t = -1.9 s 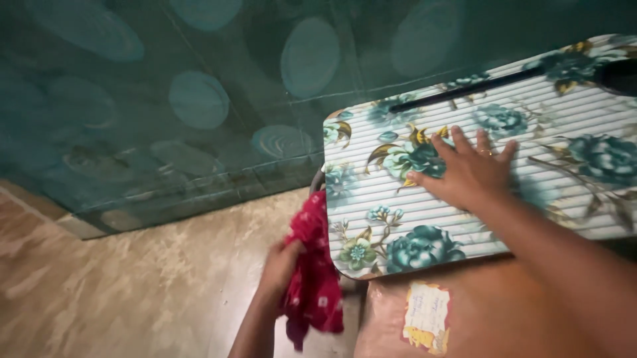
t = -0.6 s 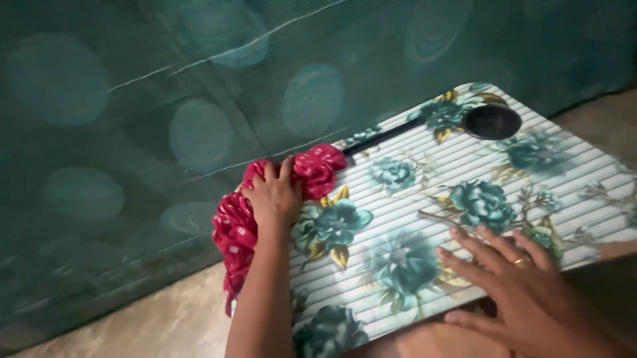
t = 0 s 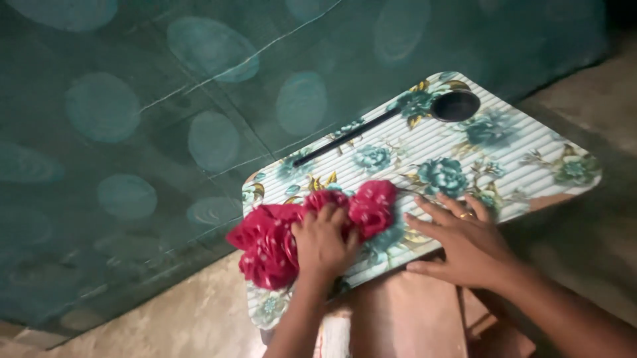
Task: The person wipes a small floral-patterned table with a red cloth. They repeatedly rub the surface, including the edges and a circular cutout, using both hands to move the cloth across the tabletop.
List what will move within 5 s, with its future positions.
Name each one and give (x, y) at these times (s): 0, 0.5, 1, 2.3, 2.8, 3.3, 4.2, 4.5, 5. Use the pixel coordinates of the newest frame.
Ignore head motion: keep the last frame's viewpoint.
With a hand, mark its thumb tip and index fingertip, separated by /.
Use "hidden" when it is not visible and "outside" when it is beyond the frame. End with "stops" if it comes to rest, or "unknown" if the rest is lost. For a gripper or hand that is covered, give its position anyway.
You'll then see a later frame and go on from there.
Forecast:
red patterned cloth: (309, 227) (330, 232) (306, 180) (375, 200) (367, 165) (397, 175) (427, 165) (408, 154) (277, 225)
left hand: (355, 231)/(341, 208) (377, 218)/(378, 190) (350, 146)/(355, 119) (454, 181)/(462, 151) (434, 124)/(435, 100) (508, 146)/(495, 127) (537, 129)/(542, 101) (483, 112)/(482, 94) (324, 187)/(318, 167)
right hand: (413, 268)/(404, 213) (421, 270)/(419, 223) (422, 259)/(398, 217) (501, 190)/(500, 176) (529, 190)/(519, 170) (529, 197)/(526, 175) (564, 138)/(581, 115) (556, 163)/(573, 138) (542, 166)/(551, 149)

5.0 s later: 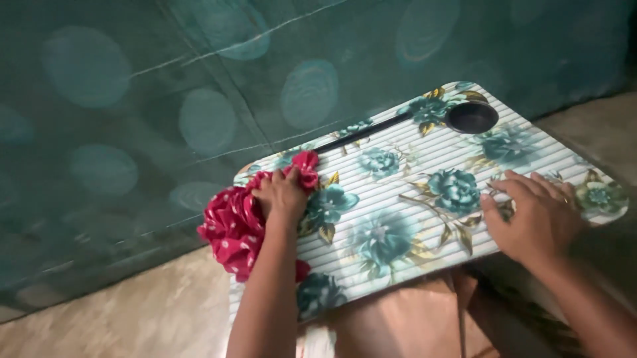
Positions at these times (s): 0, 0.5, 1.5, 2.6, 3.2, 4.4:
red patterned cloth: (249, 217) (268, 297) (396, 197) (392, 229) (450, 154) (403, 256)
left hand: (298, 188)/(296, 169) (331, 266)/(329, 226) (468, 183)/(440, 152) (428, 248)/(389, 208) (481, 159)/(460, 125) (463, 252)/(433, 231)
right hand: (487, 199)/(499, 185) (487, 228)/(502, 191) (484, 221)/(499, 195) (493, 224)/(508, 192) (499, 229)/(507, 200) (509, 223)/(516, 202)

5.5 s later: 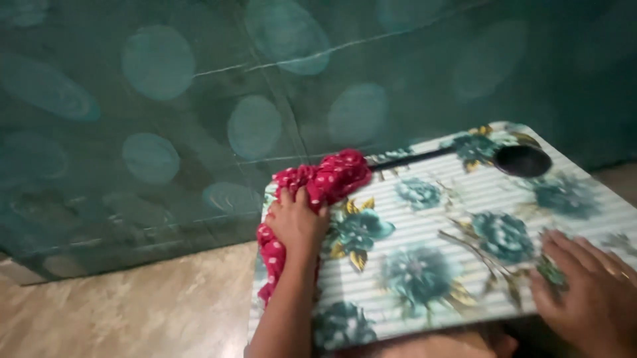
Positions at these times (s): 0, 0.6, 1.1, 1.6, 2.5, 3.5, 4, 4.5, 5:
red patterned cloth: (307, 197) (458, 264) (395, 292) (476, 271) (470, 253) (457, 235) (335, 216) (469, 201) (344, 195)
left hand: (325, 206)/(301, 187) (517, 278)/(475, 241) (399, 337)/(378, 288) (538, 301)/(523, 246) (513, 268)/(504, 221) (494, 250)/(479, 208) (354, 223)/(328, 200) (550, 189)/(549, 169) (346, 173)/(339, 164)
right hand: (540, 272)/(553, 245) (548, 281)/(566, 236) (550, 282)/(551, 252) (576, 275)/(607, 232) (548, 279)/(573, 239) (541, 279)/(584, 232) (547, 273)/(578, 227) (530, 281)/(570, 229) (536, 280)/(566, 229)

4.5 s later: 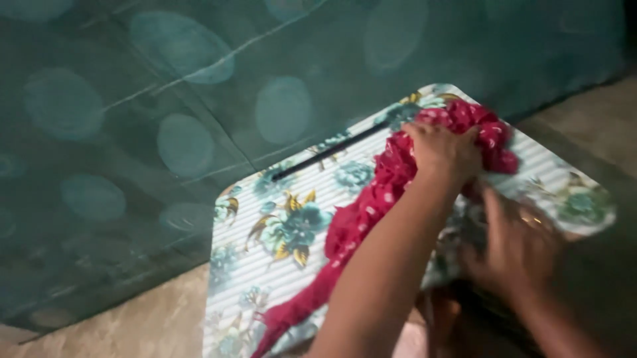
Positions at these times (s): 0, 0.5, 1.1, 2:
red patterned cloth: (403, 174) (294, 194) (277, 277) outside
left hand: (470, 147)/(470, 126) (289, 172)/(283, 165) (279, 275)/(265, 249) outside
right hand: (466, 240)/(489, 183) (467, 239)/(484, 185) (458, 247)/(457, 207) outside

